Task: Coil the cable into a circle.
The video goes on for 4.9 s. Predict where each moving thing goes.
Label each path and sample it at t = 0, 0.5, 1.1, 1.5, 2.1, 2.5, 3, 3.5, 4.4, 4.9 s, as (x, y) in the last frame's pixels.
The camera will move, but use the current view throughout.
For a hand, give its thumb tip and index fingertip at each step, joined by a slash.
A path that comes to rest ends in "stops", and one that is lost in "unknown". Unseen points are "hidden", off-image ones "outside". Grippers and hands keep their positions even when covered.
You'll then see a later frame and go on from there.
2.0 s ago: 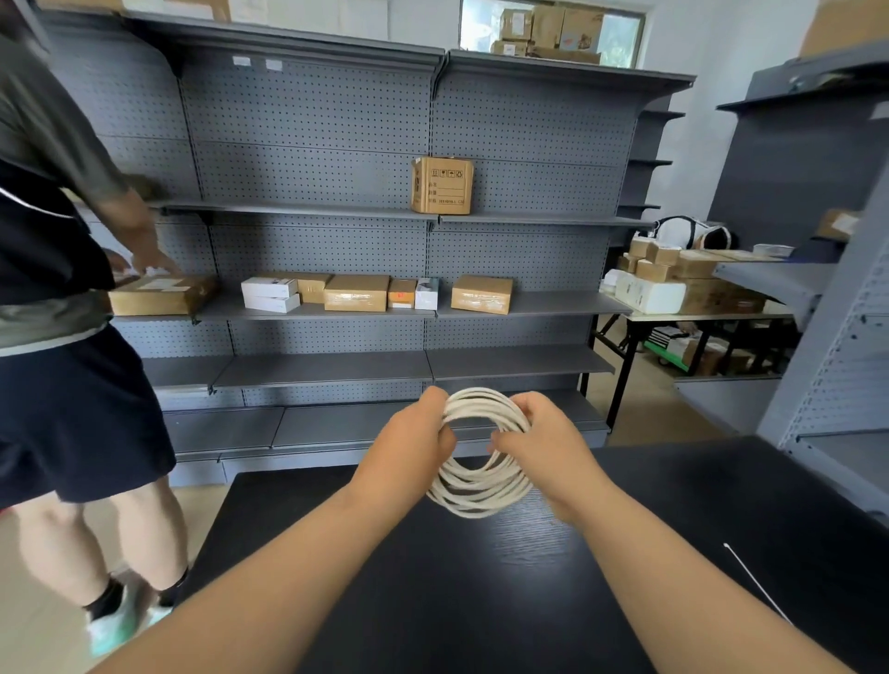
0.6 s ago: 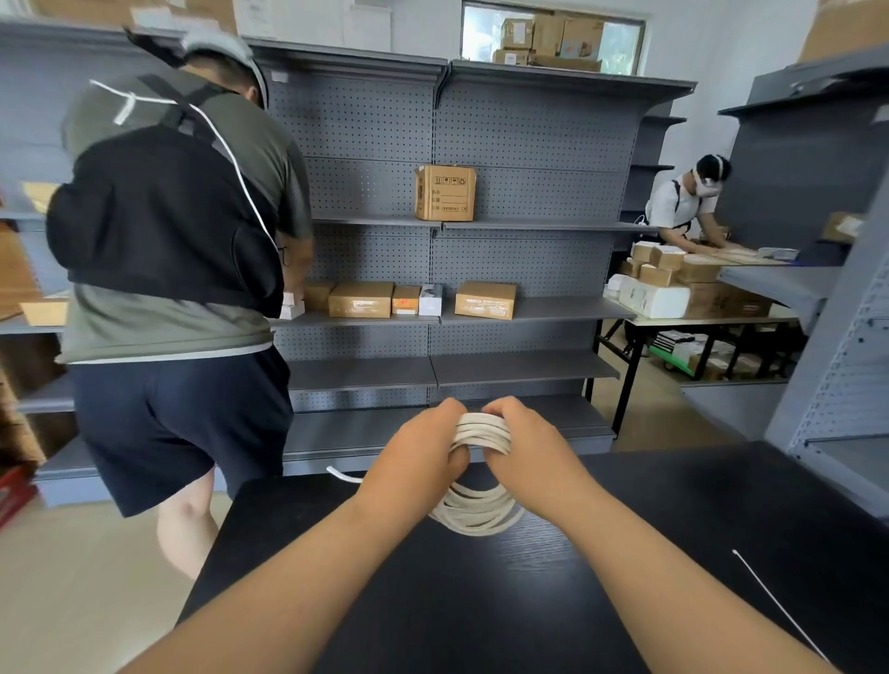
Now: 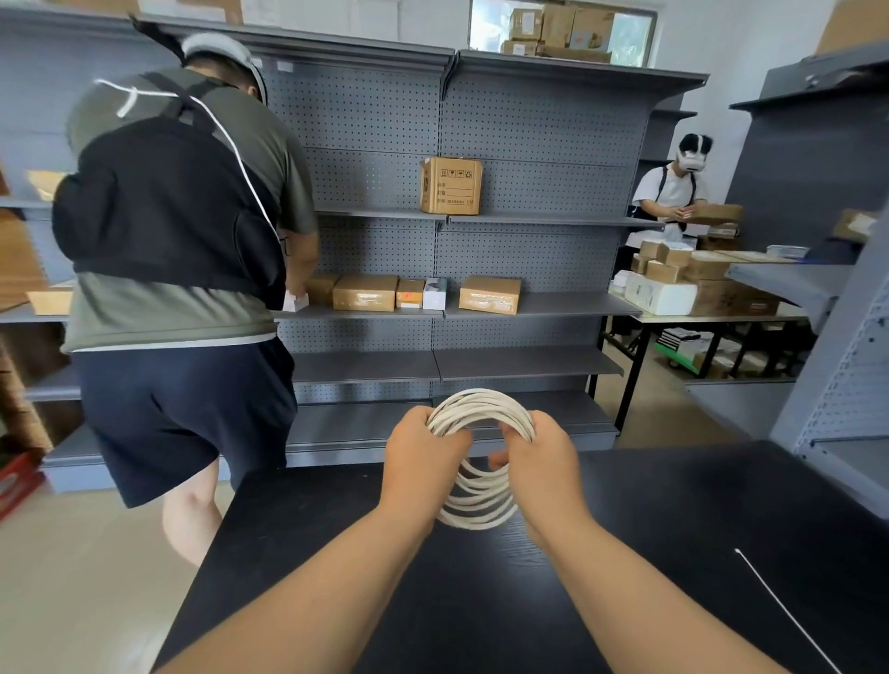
coiled white cable: (479, 459) (468, 469) (483, 443) (477, 448) (481, 461) (483, 458) (485, 456) (493, 458) (497, 438) (495, 430)
left hand: (460, 431)/(454, 435) (453, 427)/(450, 423) (462, 410)/(461, 410) (443, 403)/(452, 402) (474, 417)/(468, 418) (471, 415)/(468, 423) (483, 422)/(436, 341) (483, 415)/(488, 369) (518, 440)/(506, 358) (514, 466)/(494, 339)
right hand: (511, 420)/(496, 429) (490, 436)/(485, 430) (509, 422)/(504, 412) (484, 430)/(502, 377) (502, 425)/(492, 424) (509, 412)/(497, 413) (510, 415)/(502, 415) (520, 413)/(506, 410) (514, 403)/(511, 397) (519, 391)/(503, 382)

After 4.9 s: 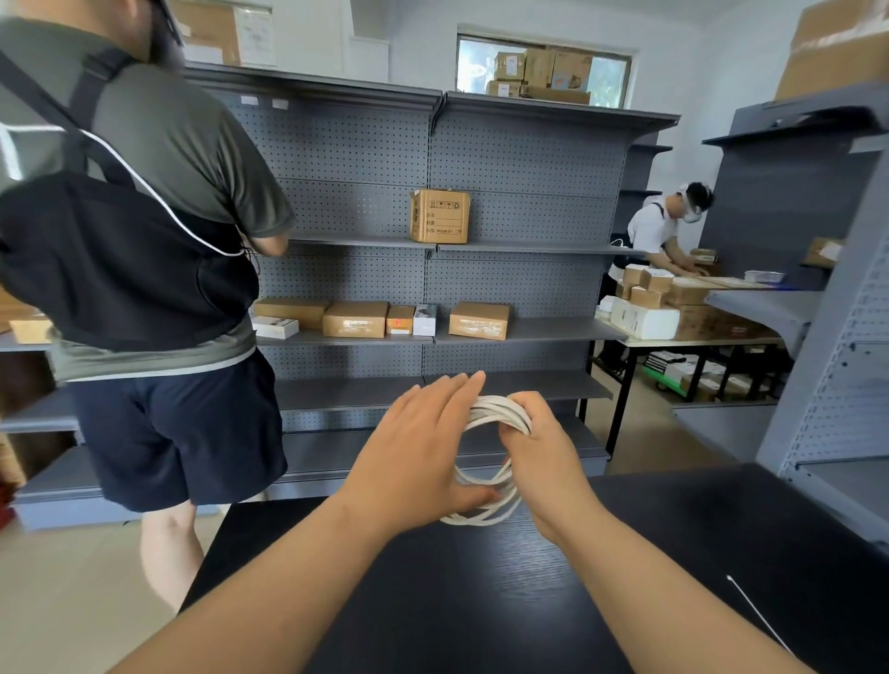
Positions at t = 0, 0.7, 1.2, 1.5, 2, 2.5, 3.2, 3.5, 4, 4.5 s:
coiled white cable: (483, 460) (487, 430) (475, 440) (479, 442) (487, 460) (523, 540) (591, 592) (634, 588) (664, 562) (697, 559)
left hand: (502, 497)/(481, 370) (486, 468)/(482, 365) (482, 467)/(467, 365) (478, 465)/(467, 372) (462, 457)/(464, 429) (497, 542)/(496, 529) (570, 588)/(572, 568) (611, 581)/(609, 568) (643, 553)/(639, 545) (683, 591)/(682, 562)
right hand: (506, 421)/(490, 412) (507, 404)/(492, 392) (496, 423)/(473, 407) (502, 423)/(479, 414) (475, 467)/(484, 430) (511, 600)/(513, 488) (608, 611)/(589, 570) (655, 588)/(638, 568) (679, 561)/(662, 543) (708, 554)/(691, 544)

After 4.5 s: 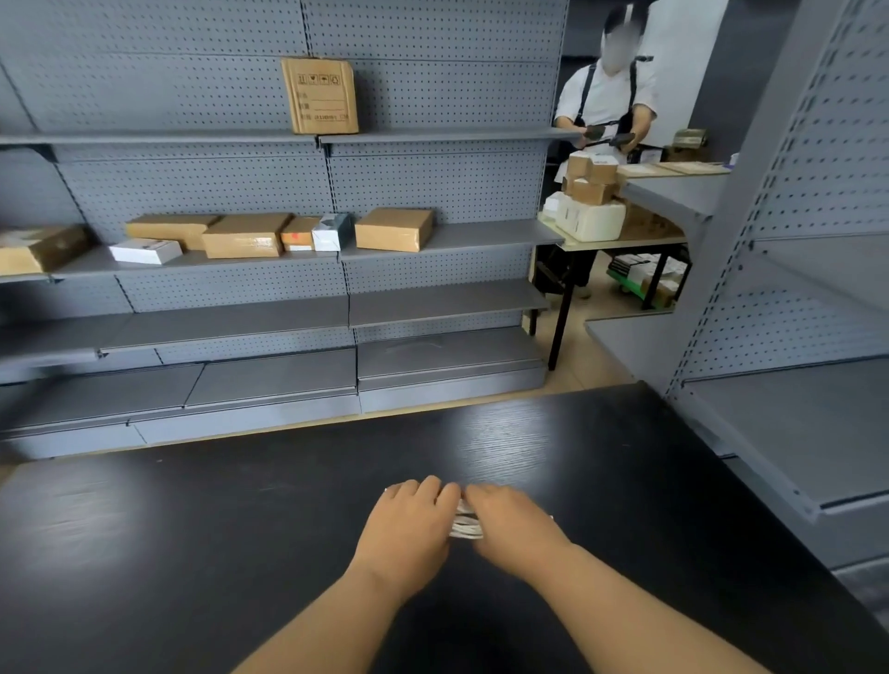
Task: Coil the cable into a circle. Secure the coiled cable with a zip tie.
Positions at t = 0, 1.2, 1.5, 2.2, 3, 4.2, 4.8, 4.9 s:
coiled white cable: (465, 521) (476, 537) (477, 544) (477, 535) (434, 548) (392, 603) (397, 596) (392, 594)
white zip tie: (566, 596) (566, 596) (578, 599) (573, 583) (473, 552) (389, 614) stops
left hand: (438, 557)/(448, 524) (446, 532)/(445, 523) (448, 538)/(447, 532) (450, 529)/(447, 523) (405, 547)/(402, 539) (364, 599)/(366, 589) (373, 595)/(371, 582) (373, 593)/(370, 583)
right hand: (475, 516)/(466, 503) (509, 547)/(517, 492) (558, 554)/(573, 566) (549, 540)/(551, 547) (474, 511)/(469, 510) (391, 553)/(387, 566) (407, 545)/(405, 548) (399, 565)/(399, 571)

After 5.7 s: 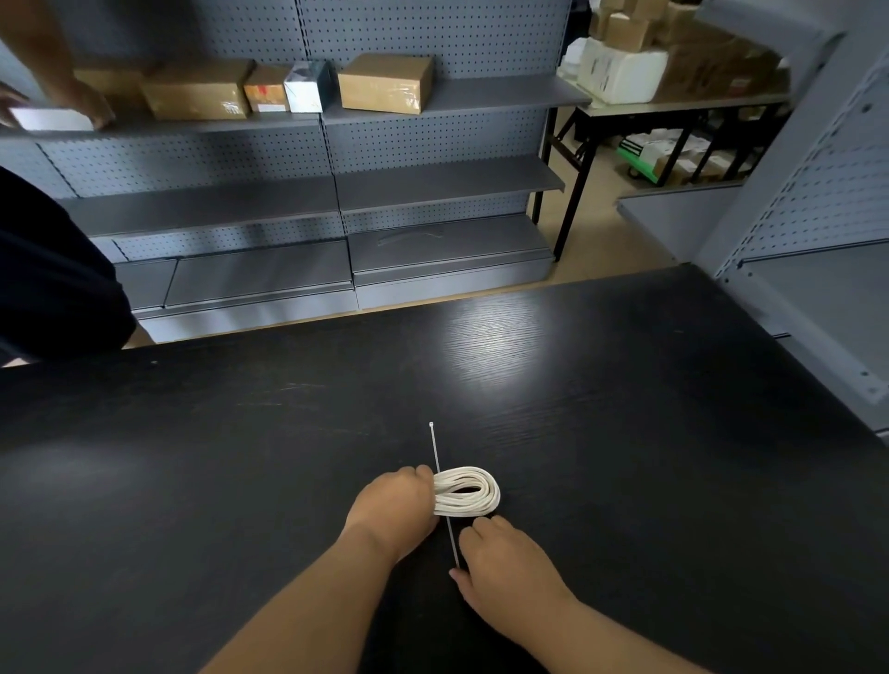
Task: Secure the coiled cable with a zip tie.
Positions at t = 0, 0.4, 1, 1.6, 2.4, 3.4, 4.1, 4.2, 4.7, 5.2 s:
coiled white cable: (454, 492) (454, 494) (455, 491) (456, 491) (450, 490) (445, 508) (454, 494) (456, 496) (455, 494) (452, 501)
white zip tie: (447, 514) (442, 515) (441, 510) (445, 504) (434, 499) (442, 520) (450, 484) (452, 486) (459, 480) (458, 471)
left hand: (427, 490)/(421, 479) (426, 491)/(420, 481) (423, 488)/(420, 478) (423, 492)/(419, 480) (418, 492)/(419, 480) (422, 504)/(421, 484) (437, 505)/(424, 485) (438, 508)/(425, 488) (441, 500)/(428, 483) (439, 498)/(431, 487)
right hand: (448, 555)/(458, 533) (460, 553)/(467, 537) (470, 549)/(478, 528) (472, 633)/(468, 597) (436, 531)/(431, 524) (442, 480)/(433, 480) (456, 519)/(451, 517) (454, 522)/(448, 521) (454, 490)/(449, 477) (454, 485)/(447, 484)

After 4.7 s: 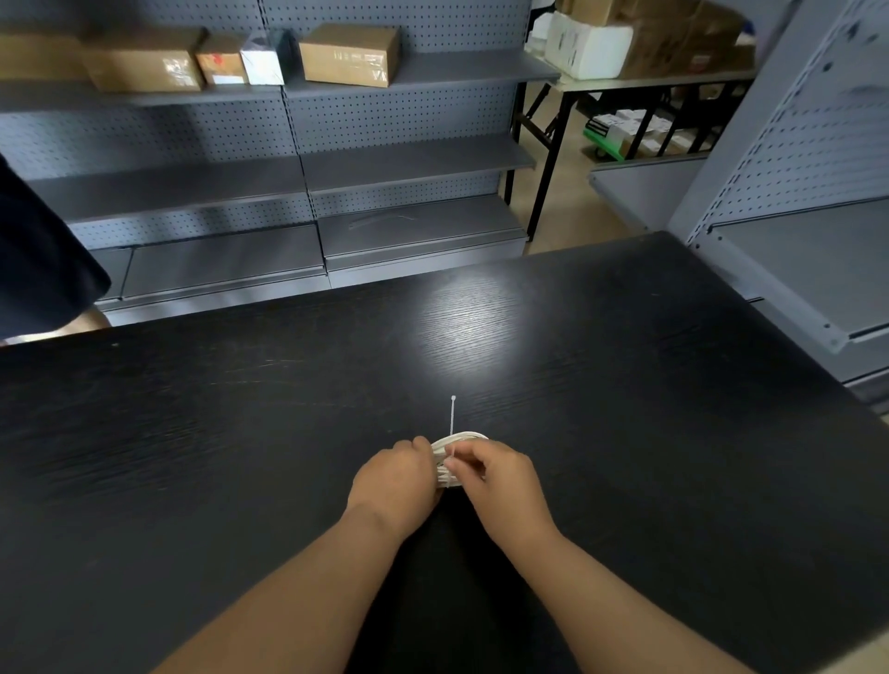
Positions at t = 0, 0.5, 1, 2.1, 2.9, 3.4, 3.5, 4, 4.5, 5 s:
coiled white cable: (447, 460) (444, 467) (441, 467) (432, 481) (427, 481) (437, 483) stops
white zip tie: (451, 445) (449, 437) (451, 436) (450, 431) (447, 431) (444, 436) (441, 437) (437, 451) (447, 471) (446, 472)
left hand: (434, 467)/(419, 451) (432, 465)/(422, 455) (430, 462)/(419, 446) (440, 393)/(438, 401) (441, 393)/(442, 395) (441, 418)/(445, 413) (438, 422)/(442, 421) (430, 438)/(432, 436) (438, 440)/(446, 432) (437, 445)/(443, 439)
right hand: (448, 453)/(442, 441) (446, 450)/(439, 450) (445, 451)/(440, 455) (444, 453)/(439, 460) (443, 458)/(440, 468) (442, 459)/(439, 470) (442, 459)/(439, 470) (441, 460)/(438, 470) (443, 454)/(438, 468) (440, 448)/(438, 460)

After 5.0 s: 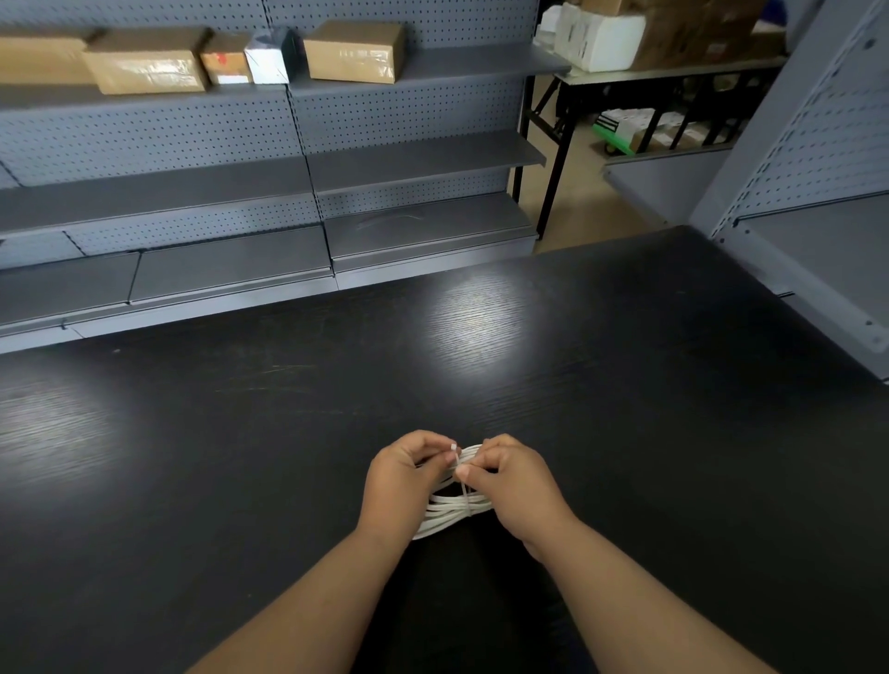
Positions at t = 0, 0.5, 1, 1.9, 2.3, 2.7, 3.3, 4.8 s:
right hand: (457, 459)/(454, 472) (458, 456)/(455, 465) (462, 457)/(457, 464) (458, 458)/(453, 462) stops

